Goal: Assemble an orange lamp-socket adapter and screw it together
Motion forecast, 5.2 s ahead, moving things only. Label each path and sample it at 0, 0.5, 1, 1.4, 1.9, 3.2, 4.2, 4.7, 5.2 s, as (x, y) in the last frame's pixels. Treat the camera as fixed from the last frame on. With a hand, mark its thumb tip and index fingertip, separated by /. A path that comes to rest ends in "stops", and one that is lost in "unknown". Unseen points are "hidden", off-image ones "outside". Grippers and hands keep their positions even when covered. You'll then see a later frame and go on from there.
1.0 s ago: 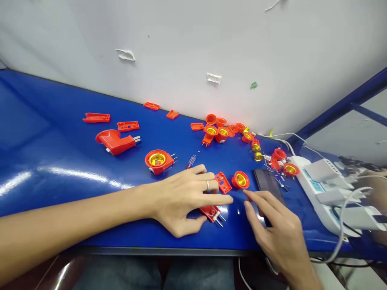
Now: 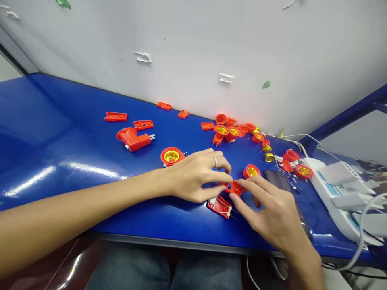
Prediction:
orange cover plate with holes: (233, 188) (235, 186) (243, 175) (241, 183) (232, 200) (223, 203) (221, 203) (219, 204) (217, 205)
left hand: (226, 184)/(232, 184) (228, 191)/(233, 187) (244, 182)/(239, 178) (240, 183)/(243, 182) (235, 200)/(242, 194) (220, 211)/(223, 202) (218, 209)/(220, 203) (216, 214)/(214, 204) (216, 217)/(211, 205)
right hand: (235, 193)/(236, 184) (240, 192)/(240, 179) (238, 185)/(234, 184) (242, 187)/(241, 187) (237, 194)/(238, 206) (223, 199)/(223, 210) (223, 200)/(224, 210) (221, 202)/(223, 211) (220, 204)/(222, 210)

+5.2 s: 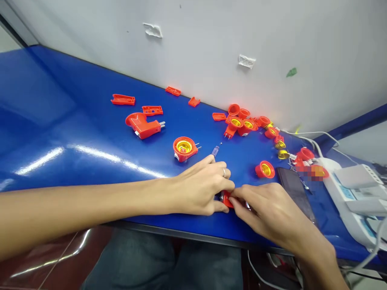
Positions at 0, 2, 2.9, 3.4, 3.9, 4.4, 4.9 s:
orange two-prong plug body: (226, 201) (233, 198) (235, 189) (231, 189) (231, 189) (227, 189) (234, 198)
orange cover plate with holes: (228, 199) (234, 195) (235, 188) (232, 187) (232, 187) (227, 187) hidden
left hand: (227, 210)/(222, 199) (230, 202)/(232, 192) (234, 187)/(236, 194) (235, 171)/(241, 177) (223, 145)/(216, 149) (227, 151)/(218, 156) (240, 209)/(226, 211)

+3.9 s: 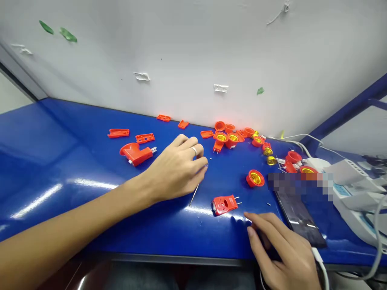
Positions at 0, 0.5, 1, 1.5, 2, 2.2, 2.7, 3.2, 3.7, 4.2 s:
orange two-prong plug body: (225, 205) (220, 204) (226, 212) (220, 203) (219, 206) (219, 207) (221, 209) stops
small metal screw: (269, 204) (269, 204) (269, 204) (269, 204) (269, 204) (267, 201) (226, 200) hidden hidden hidden
left hand: (208, 162)/(204, 167) (210, 168)/(205, 174) (231, 223)/(219, 228) (226, 214)/(221, 203) (222, 226)/(223, 193) (220, 226)/(227, 192) (225, 226)/(209, 210) (225, 223)/(209, 215) stops
right hand: (255, 226)/(247, 215) (213, 203)/(227, 190) (226, 222)/(234, 196) (272, 223)/(271, 205) (278, 207)/(272, 202) (273, 201)/(268, 202) (232, 198)/(236, 209) (228, 195)/(234, 210) (231, 197)/(239, 210) (216, 170)/(216, 171)

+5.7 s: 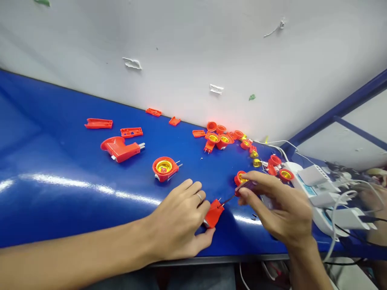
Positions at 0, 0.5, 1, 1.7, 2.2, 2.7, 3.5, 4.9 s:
small clear-handled screwdriver: (240, 190) (236, 191) (246, 197) (238, 192) (241, 194) (244, 189) (251, 194) (244, 190)
right hand: (242, 190)/(245, 177) (239, 181)/(229, 164) (250, 190)/(238, 176) (244, 183)/(238, 169) (249, 189)/(247, 188) (241, 170)/(242, 182) (252, 187)/(241, 170) (239, 180)/(242, 189)

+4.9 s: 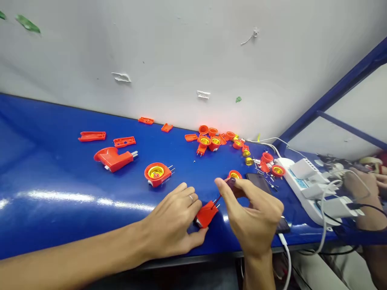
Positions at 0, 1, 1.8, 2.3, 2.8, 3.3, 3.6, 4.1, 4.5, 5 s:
orange two-prong plug body: (206, 214) (203, 204) (203, 207) (204, 207) (204, 210) stops
orange cover plate with holes: hidden (203, 203) (203, 206) (204, 207) (204, 209) stops
small clear-handled screwdriver: (226, 188) hidden hidden hidden (250, 217) (248, 211) (223, 205) (223, 212) (278, 216) (284, 221)
orange lamp socket cup with brass thread: (235, 176) (235, 176) (235, 176) (235, 176) (235, 176) (235, 176) (235, 176) (235, 176) (235, 176) (235, 186)
small metal screw: hidden hidden (247, 212) (245, 212) (241, 209) (238, 205) (211, 204) (234, 205) (255, 206) (260, 206)
left hand: (203, 221)/(196, 221) (195, 202)/(183, 220) (199, 208)/(211, 205) (200, 210)/(210, 207) (202, 212)/(209, 210) (204, 213)/(208, 209) (205, 206)/(206, 209) (203, 202)/(204, 208) (231, 192)/(224, 180) (236, 194)/(233, 182)
right hand: (222, 180)/(225, 188) (199, 216)/(197, 196) (257, 222)/(250, 212) (251, 216)/(248, 214) (243, 210)/(245, 210) (241, 205)/(241, 209) (214, 200)/(217, 212) (209, 205)/(207, 207) (260, 209)/(258, 209) (266, 210)/(262, 207)

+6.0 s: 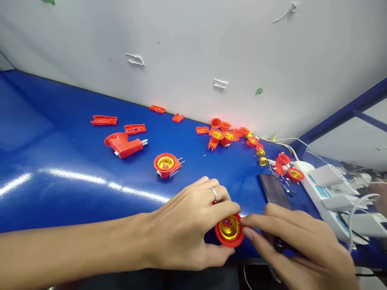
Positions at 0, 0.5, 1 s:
small clear-handled screwdriver: (275, 242) (254, 228) (223, 232)
orange lamp socket cup with brass thread: (229, 229) (197, 208) (196, 223)
small metal screw: (249, 214) (232, 215) hidden
left hand: (231, 240)/(240, 217) (200, 218)/(211, 197) (201, 232)/(208, 213)
right hand: (255, 223)/(246, 224) (241, 216)/(232, 212) (214, 220)/(200, 222)

